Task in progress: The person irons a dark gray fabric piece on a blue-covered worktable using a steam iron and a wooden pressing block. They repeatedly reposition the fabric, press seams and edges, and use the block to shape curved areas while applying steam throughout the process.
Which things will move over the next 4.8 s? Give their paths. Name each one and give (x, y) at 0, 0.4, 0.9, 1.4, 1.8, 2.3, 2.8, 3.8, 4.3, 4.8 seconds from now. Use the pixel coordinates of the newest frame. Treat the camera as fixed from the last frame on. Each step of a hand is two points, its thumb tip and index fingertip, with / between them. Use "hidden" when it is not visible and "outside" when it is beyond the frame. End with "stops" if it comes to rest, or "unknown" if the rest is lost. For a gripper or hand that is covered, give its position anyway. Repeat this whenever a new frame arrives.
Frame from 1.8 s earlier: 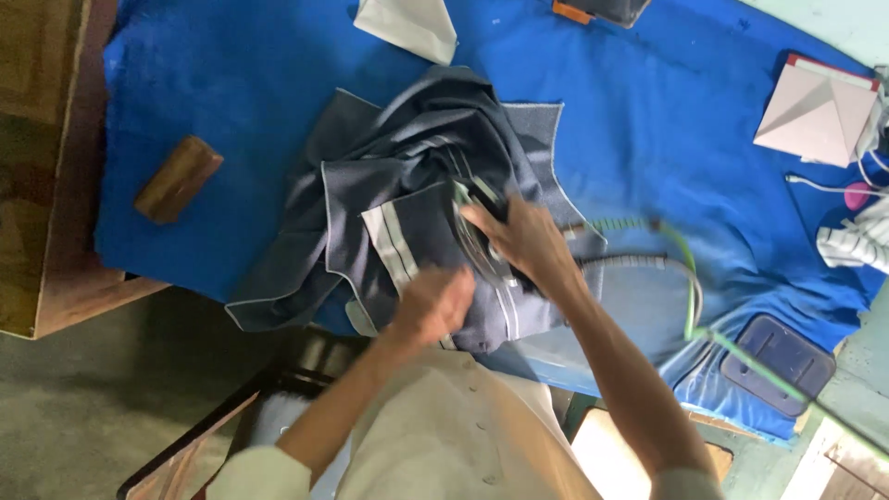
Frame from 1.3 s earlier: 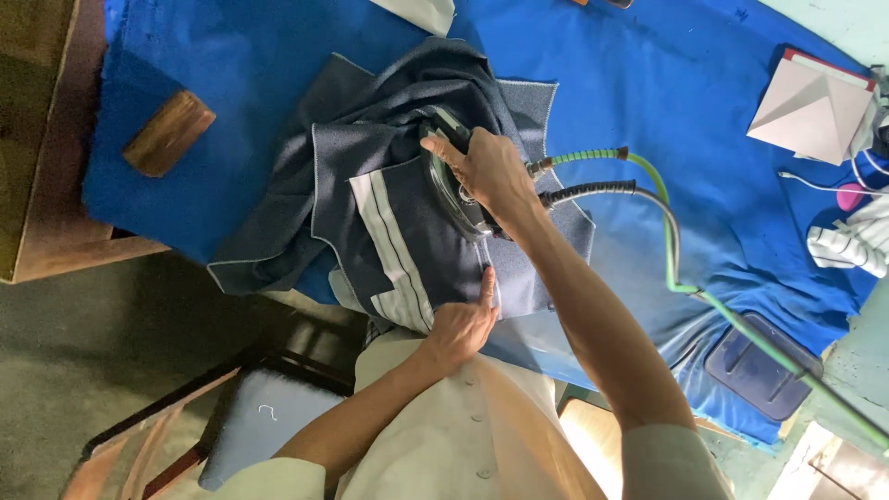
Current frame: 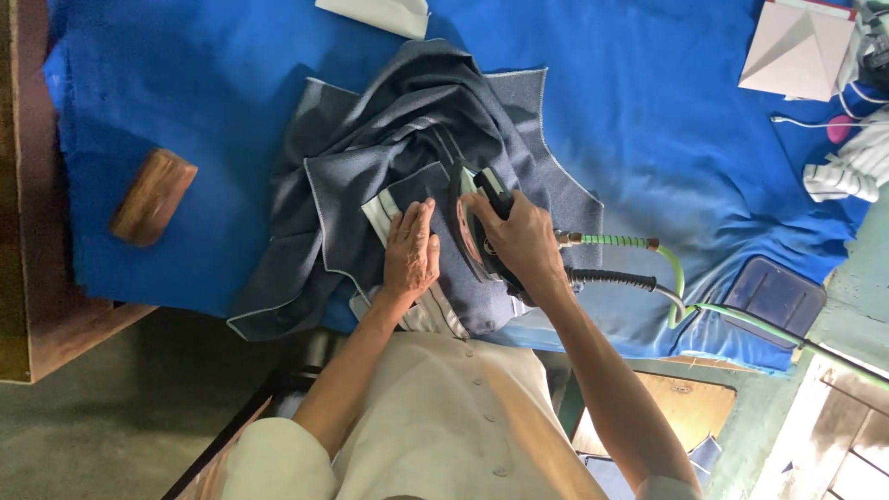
steam iron: (493, 229) (493, 235) (496, 235) (485, 228) (492, 246) (502, 248) (519, 221) (489, 220) (450, 167) (471, 183)
wooden pressing block: (153, 197) (153, 197) (153, 197) (155, 194) (169, 192) (192, 187) (195, 189) (188, 182) (188, 182) (196, 186)
left hand: (436, 235)/(430, 203) (366, 231)/(359, 204) (200, 185)/(137, 168) (206, 182)/(144, 163) (210, 180)/(159, 165) (226, 175)/(172, 155) (226, 171)/(175, 154) (450, 171)/(431, 180) (348, 172)/(358, 169) (224, 179)/(166, 170)
right hand: (467, 195)/(500, 226) (469, 194)/(499, 225) (471, 197)/(505, 222) (472, 193)/(499, 230) (478, 217)/(493, 238) (484, 238)/(502, 259) (490, 172)/(502, 215) (470, 204)/(495, 240) (423, 154)/(454, 183) (435, 141)/(473, 175)

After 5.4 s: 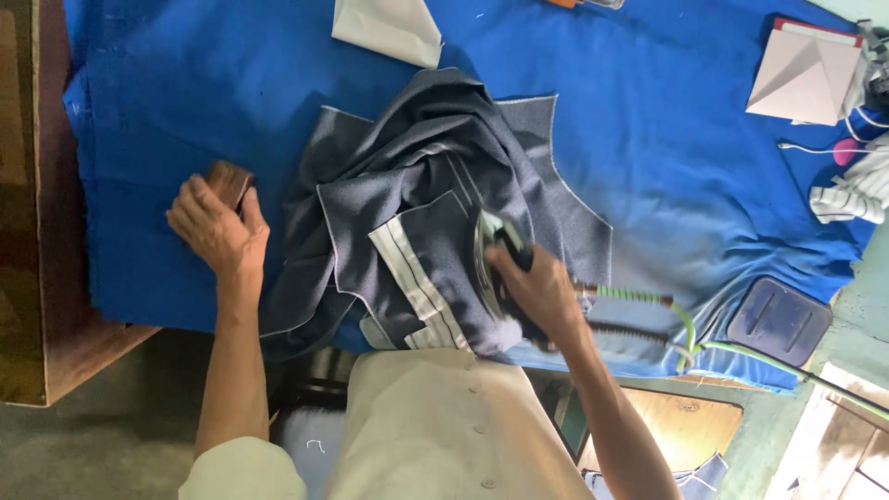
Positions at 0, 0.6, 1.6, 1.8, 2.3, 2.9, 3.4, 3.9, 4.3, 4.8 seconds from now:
steam iron: (510, 272) (535, 290) (610, 379) (676, 381) (731, 360) (740, 364) (740, 364) (740, 364) (740, 364) (732, 359)
dark gray fabric piece: (431, 215) (431, 215) (431, 215) (431, 215) (431, 215) (431, 215) (438, 222) (485, 197) (468, 202) (467, 202)
wooden pressing block: (219, 199) (444, 219) (491, 267) (490, 267) (492, 265) (170, 262) stops
left hand: (257, 186)/(197, 177) (461, 242)/(471, 199) (495, 305)/(534, 290) (494, 301)/(535, 289) (496, 303)/(536, 287) (217, 253)/(159, 253) (443, 370)/(420, 361) (426, 311)/(422, 297) (448, 325)/(428, 351) (481, 269)/(489, 239)
right hand: (474, 254)/(504, 281) (505, 263)/(524, 301) (626, 352)/(617, 379) (713, 354)/(685, 378) (807, 340)/(771, 361) (582, 314)/(598, 303) (556, 311)/(562, 333) (715, 225)/(700, 242) (664, 274)/(698, 269) (801, 339)/(778, 349)

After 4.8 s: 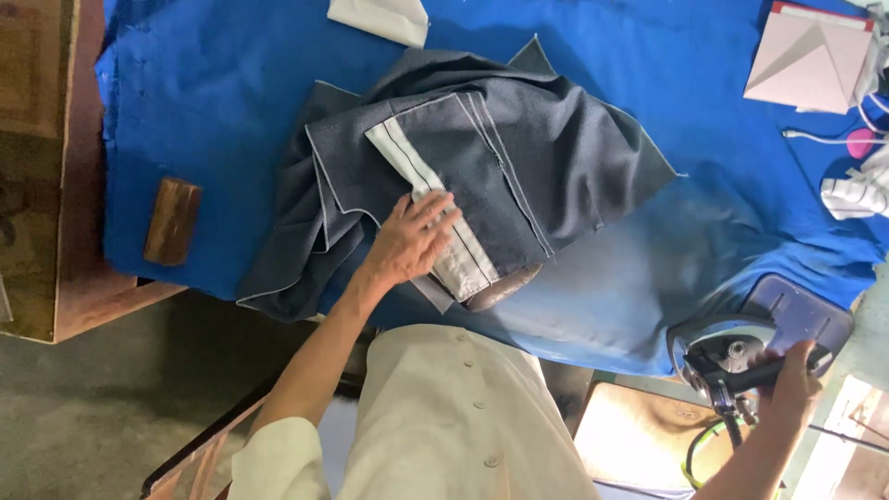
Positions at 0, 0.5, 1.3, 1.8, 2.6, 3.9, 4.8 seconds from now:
steam iron: (729, 358) (558, 306) (469, 232) (465, 235) (466, 225) (434, 257) (444, 284)
dark gray fabric piece: (447, 178) (447, 173) (441, 166) (439, 168) (438, 168) (429, 171) (433, 173)
left hand: (450, 236)/(460, 209) (450, 189)/(426, 179) (434, 171)/(430, 180) (435, 173)/(430, 180) (435, 171)/(434, 176) (412, 188)/(410, 194) (418, 191)/(411, 195)
right hand: (805, 338)/(781, 349) (552, 298)/(580, 296) (445, 230)/(478, 245) (447, 225)/(479, 243) (443, 207)/(474, 224) (418, 249)/(456, 251) (427, 281)/(459, 282)

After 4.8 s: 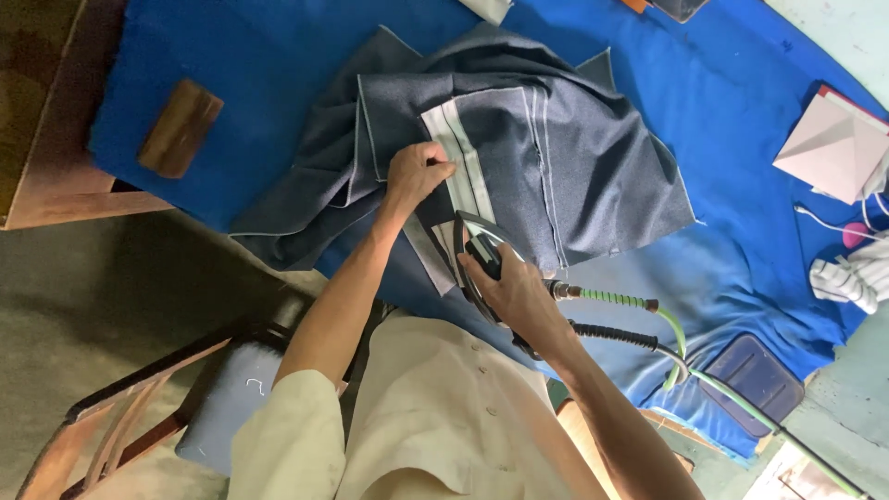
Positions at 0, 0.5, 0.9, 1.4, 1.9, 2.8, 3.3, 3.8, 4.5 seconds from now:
steam iron: (492, 267) (497, 287) (495, 289) (486, 231) (498, 293) (687, 390) (707, 387) stops
dark gray fabric piece: (472, 156) (470, 159) (470, 157) (465, 151) (467, 156) (474, 167) (473, 163) (371, 226) (334, 111)
left hand: (454, 170)/(446, 171) (455, 170)/(448, 171) (453, 168)/(444, 171) (450, 168)/(447, 170) (450, 169)/(442, 173) (446, 291)/(451, 302) (459, 267)/(449, 284) (150, 347)/(147, 351) outside
right hand: (458, 261)/(485, 271) (467, 300)/(494, 305) (466, 298)/(496, 307) (464, 191)/(491, 223) (472, 316)/(500, 318) (739, 386)/(748, 369) (789, 375)/(792, 411) (447, 109)/(414, 74) (443, 244)/(480, 201)

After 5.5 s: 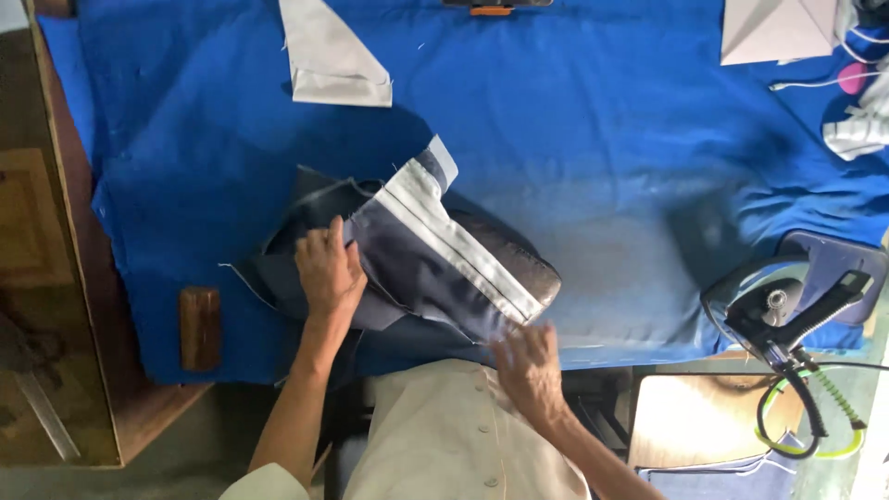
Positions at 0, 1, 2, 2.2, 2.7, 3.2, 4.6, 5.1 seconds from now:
steam iron: (772, 308) (772, 308) (490, 320) (478, 299) (479, 279) (512, 297) (496, 286) (523, 325)
dark gray fabric piece: (389, 257) (390, 270) (364, 256) (361, 253) (363, 257) (369, 252) (370, 259) (374, 257)
left hand: (360, 242)/(343, 216) (420, 287)/(418, 271) (453, 245)/(468, 220) (435, 229)/(445, 198) (431, 223)/(445, 195) (434, 223)/(450, 198) stops
right hand: (487, 337)/(495, 318) (829, 270)/(882, 308) (462, 341)/(495, 328) (442, 305)/(477, 301) (480, 223)/(499, 250) (517, 238)/(528, 267) (464, 307)/(496, 294) (503, 365)/(523, 348)

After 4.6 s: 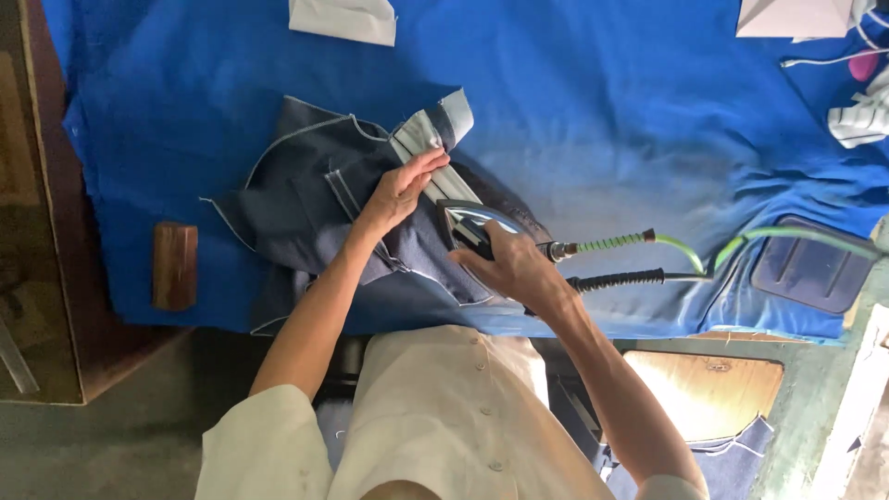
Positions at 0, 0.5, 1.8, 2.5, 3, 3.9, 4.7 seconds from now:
steam iron: (486, 239) (511, 284) (766, 305) (772, 292) stops
dark gray fabric piece: (358, 208) (363, 205) (386, 210) (384, 225) (367, 218) (373, 197) (373, 197)
wooden pressing block: (175, 265) (175, 265) (175, 265) (175, 265) (175, 265) (464, 219) (508, 266)
left hand: (429, 177)/(447, 151) (431, 175)/(449, 146) (279, 212)/(266, 204) (324, 223)/(311, 201) (305, 206)/(280, 164) (463, 250)/(494, 224) (507, 292)/(540, 285)
right hand: (452, 261)/(485, 252) (487, 324)/(508, 310) (853, 264)/(811, 287) (690, 189)/(700, 174) (449, 100)/(469, 90) (587, 318)/(591, 316) (579, 307)/(584, 304)

